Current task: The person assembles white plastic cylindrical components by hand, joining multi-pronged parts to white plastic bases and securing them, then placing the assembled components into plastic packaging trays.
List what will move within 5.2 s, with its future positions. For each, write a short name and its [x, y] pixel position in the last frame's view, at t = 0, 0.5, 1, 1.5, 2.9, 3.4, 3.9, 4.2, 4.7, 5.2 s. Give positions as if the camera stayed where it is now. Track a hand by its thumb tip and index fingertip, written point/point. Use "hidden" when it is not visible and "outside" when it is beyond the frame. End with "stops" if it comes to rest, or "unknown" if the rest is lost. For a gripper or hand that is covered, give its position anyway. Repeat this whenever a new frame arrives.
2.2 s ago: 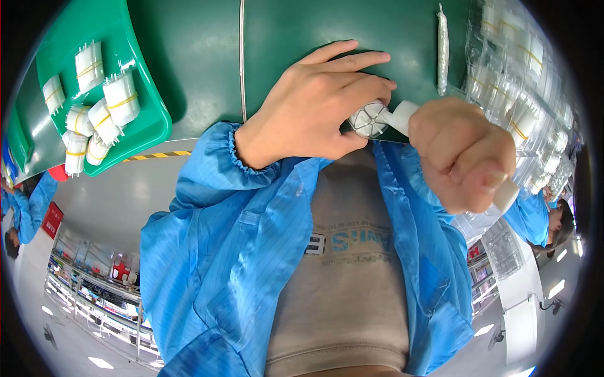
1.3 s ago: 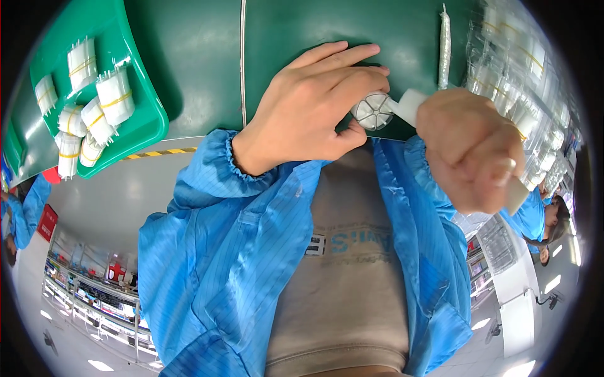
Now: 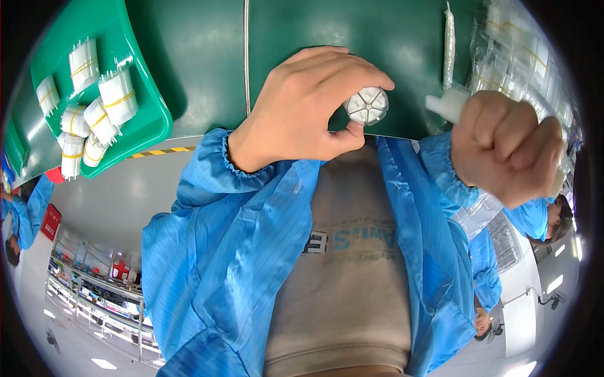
banded bundle of white plastic parts: [366, 105] [361, 104] [354, 110] [360, 112] [354, 103] [353, 103] [360, 88] [360, 84] [356, 81] [316, 57]
white plastic mallet: [477, 121] [387, 41] [387, 41] [387, 41] [387, 41] [387, 41] [387, 41] [387, 41] [433, 55] [407, 34]
tape-wrapped pointed tool: [449, 47] [449, 47] [491, 146] [454, 137] [428, 108] [428, 127] [482, 69] [425, 29] [441, 23] [441, 23]
left hand: [350, 115]/[383, 88] [350, 111]/[378, 84] [368, 126]/[362, 82] [371, 136]/[359, 86] [352, 106]/[355, 78] [352, 104]/[356, 78] [342, 96]/[367, 64] [335, 90]/[370, 57] [352, 98]/[363, 51] [324, 66]/[340, 5]
right hand: [546, 147]/[522, 151] [443, 39]/[457, 12] [491, 203]/[477, 63] [464, 133]/[422, 87] [440, 59]/[417, 90] [419, 93]/[398, 107] [477, 51]/[467, 35] [429, 52]/[402, 18] [436, 65]/[434, 42] [399, 40]/[404, 26]

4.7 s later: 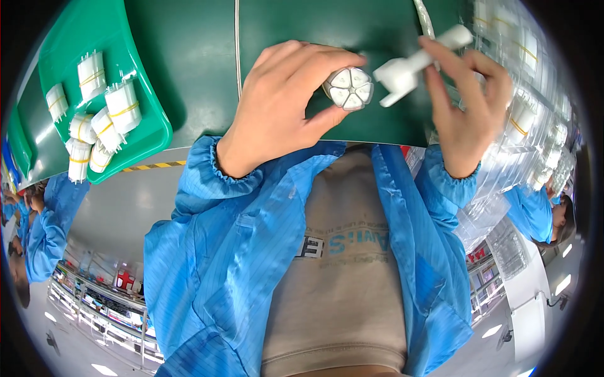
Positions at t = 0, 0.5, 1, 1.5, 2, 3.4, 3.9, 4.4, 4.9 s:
banded bundle of white plastic parts: [349, 89] [305, 65] [284, 70] [265, 68] [254, 62] [330, 81] [348, 98] [361, 107] [359, 125]
white plastic mallet: [424, 58] [398, 40] [419, 58] [438, 69] [433, 55] [458, 123] [428, 139] [421, 169] [435, 147]
left hand: [346, 106]/[355, 58] [307, 72]/[329, 14] [267, 92]/[318, 18] [229, 86]/[288, 24] [194, 59]/[275, 6] [341, 99]/[344, 53] [344, 112]/[361, 78] [352, 118]/[369, 87] [371, 125]/[365, 96]
right hand: [428, 70]/[424, 46] [391, 47]/[396, 33] [406, 64]/[414, 45] [421, 70]/[437, 45] [454, 53]/[431, 36] [530, 177]/[507, 124] [484, 232]/[459, 184] [458, 304]/[461, 202] [488, 286]/[467, 192]

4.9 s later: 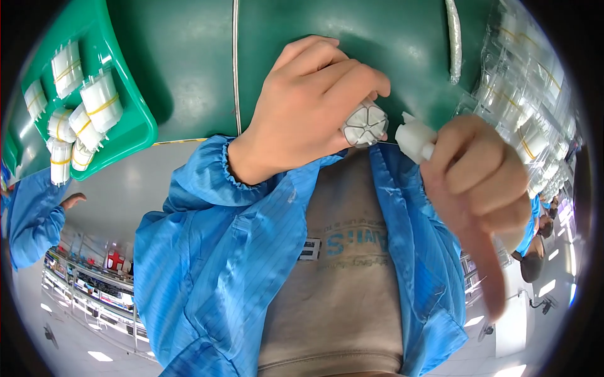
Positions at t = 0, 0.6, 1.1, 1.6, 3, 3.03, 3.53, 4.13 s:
banded bundle of white plastic parts: [364, 124] [367, 121] [363, 123] [363, 121] [356, 116] [355, 116] [279, 62] [242, 60]
white plastic mallet: [449, 170] [455, 133] [447, 190] [456, 168] [432, 181] [433, 178] [444, 99] [426, 94]
left hand: [377, 124]/[375, 93] [360, 122]/[384, 98] [350, 122]/[386, 101] [347, 121]/[384, 100] [332, 116]/[381, 99] [332, 115]/[381, 98] [256, 31]/outside [123, 73]/outside
right hand: [477, 310]/[474, 223] [545, 238]/[501, 210] [501, 293]/[458, 246] [534, 263]/[494, 240] [504, 197]/[467, 200] [502, 198]/[467, 201] [472, 58]/[464, 96] [438, 45]/[429, 85]

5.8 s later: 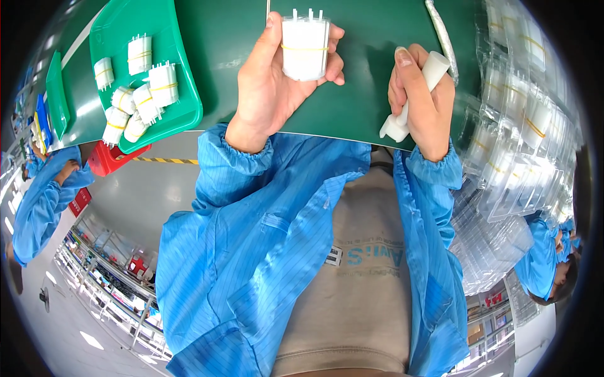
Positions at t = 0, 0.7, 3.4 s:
left hand: [266, 17]/[339, 31] [273, 16]/[345, 33] [278, 14]/[336, 11]

